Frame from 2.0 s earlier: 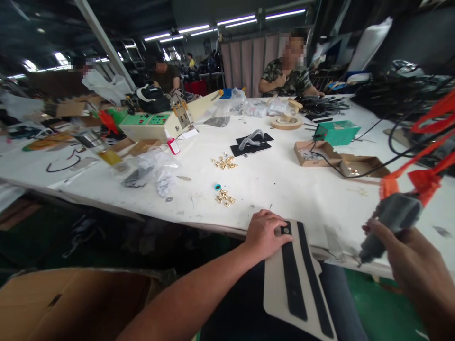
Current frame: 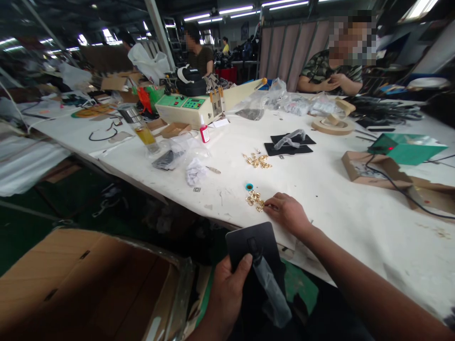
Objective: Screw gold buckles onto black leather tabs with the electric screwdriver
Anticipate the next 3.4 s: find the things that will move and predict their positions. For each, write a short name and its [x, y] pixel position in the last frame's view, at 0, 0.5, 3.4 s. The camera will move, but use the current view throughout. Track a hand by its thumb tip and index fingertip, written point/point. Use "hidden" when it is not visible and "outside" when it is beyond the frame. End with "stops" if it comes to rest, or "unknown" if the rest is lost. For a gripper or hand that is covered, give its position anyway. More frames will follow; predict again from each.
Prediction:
black leather panel with wrapped handle and beige back: [262, 279] [260, 273] [348, 298]
small gold buckle: [262, 204] [273, 241] hidden
left hand: [253, 253]/[258, 252] [254, 257]/[255, 249] [343, 255]/[333, 235]
right hand: [266, 206]/[264, 207] [276, 242]/[279, 250] [358, 254]/[356, 270]

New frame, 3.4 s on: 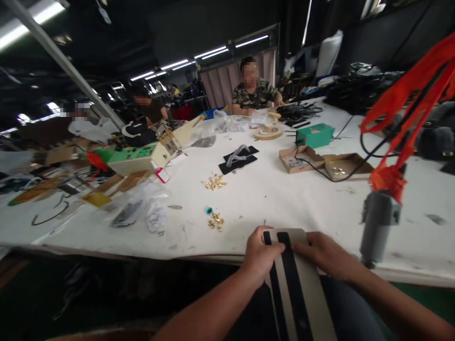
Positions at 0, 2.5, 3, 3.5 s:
black leather panel with wrapped handle and beige back: [296, 289] [291, 256] [295, 275] [299, 289]
left hand: [286, 249]/[277, 234] [285, 242]/[283, 232] [288, 251]/[287, 237] [296, 255]/[289, 239]
right hand: [291, 243]/[298, 258] [356, 187]/[360, 187] unknown

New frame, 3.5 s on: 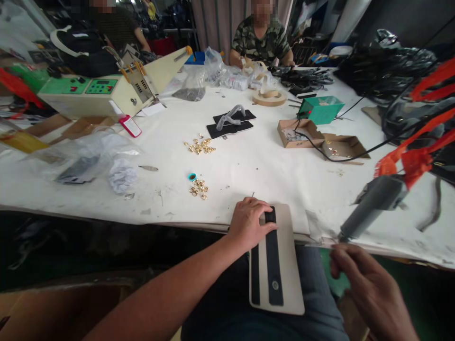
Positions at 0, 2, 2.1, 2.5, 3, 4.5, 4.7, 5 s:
grey electric screwdriver: [371, 207] [360, 201] [348, 197] [313, 189] [309, 191] [351, 201] [370, 218] [396, 222]
left hand: [276, 228]/[273, 214] [278, 229]/[273, 214] [278, 229]/[273, 214] [278, 229]/[273, 214] [278, 229]/[272, 215] [279, 229]/[274, 216] [276, 228]/[270, 213] [272, 224]/[265, 226]
right hand: [323, 248]/[321, 252] [331, 195]/[333, 199] [318, 192]/[322, 197] [280, 189]/[283, 195] [272, 195]/[278, 208] [317, 199]/[309, 194] [359, 211]/[339, 206] [382, 240]/[382, 227]

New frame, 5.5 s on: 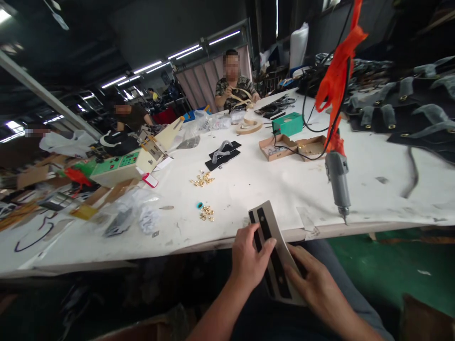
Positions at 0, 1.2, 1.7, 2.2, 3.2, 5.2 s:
black leather panel with wrapped handle and beige back: [274, 254] [271, 268] [270, 275] [268, 261] [260, 230] outside
small gold buckle: hidden [262, 228] [257, 223] [252, 218] [242, 201] hidden
left hand: [270, 240]/[262, 226] [250, 235]/[261, 229] [247, 230]/[260, 228] [240, 221]/[249, 220] [248, 228]/[254, 225] unknown
right hand: [284, 265]/[275, 248] [265, 233]/[260, 227] [270, 237]/[258, 231] [287, 240]/[282, 231] [269, 261]/[271, 258] unknown

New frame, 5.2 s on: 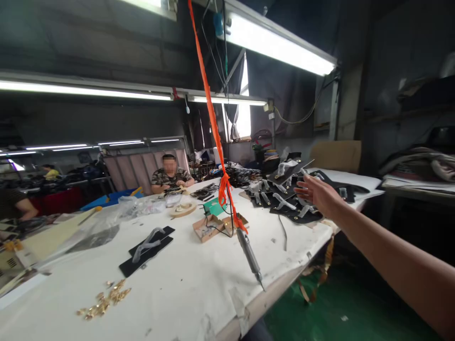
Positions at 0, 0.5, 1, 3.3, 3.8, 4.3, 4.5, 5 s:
black leather panel with wrapped handle and beige back: [293, 174] [292, 184] [292, 184] hidden hidden hidden hidden hidden
black leather panel with wrapped handle: [146, 256] [146, 256] [146, 256] [139, 265] [143, 299] outside outside outside
right hand: [298, 185]/[295, 185] [245, 292]/[246, 299] [224, 300]/[222, 302] [148, 270]/[151, 261] unknown

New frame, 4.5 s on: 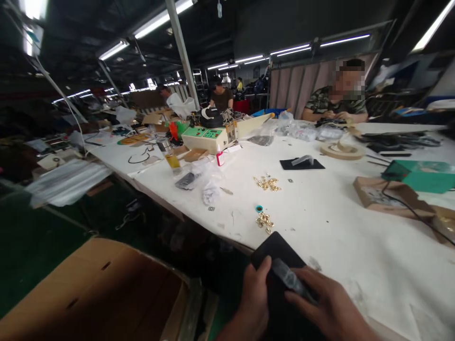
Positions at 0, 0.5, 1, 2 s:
black leather panel with wrapped handle: [284, 284] [264, 299] [262, 289] [280, 284]
small gold buckle: hidden [271, 226] [274, 229] [287, 290]
left hand: [270, 255]/[272, 258] [247, 261]/[248, 260] [247, 259]/[250, 259] [279, 290]/[286, 308]
right hand: [287, 293]/[284, 279] [274, 223]/[274, 224] [276, 229]/[276, 232] [294, 299]/[289, 294]

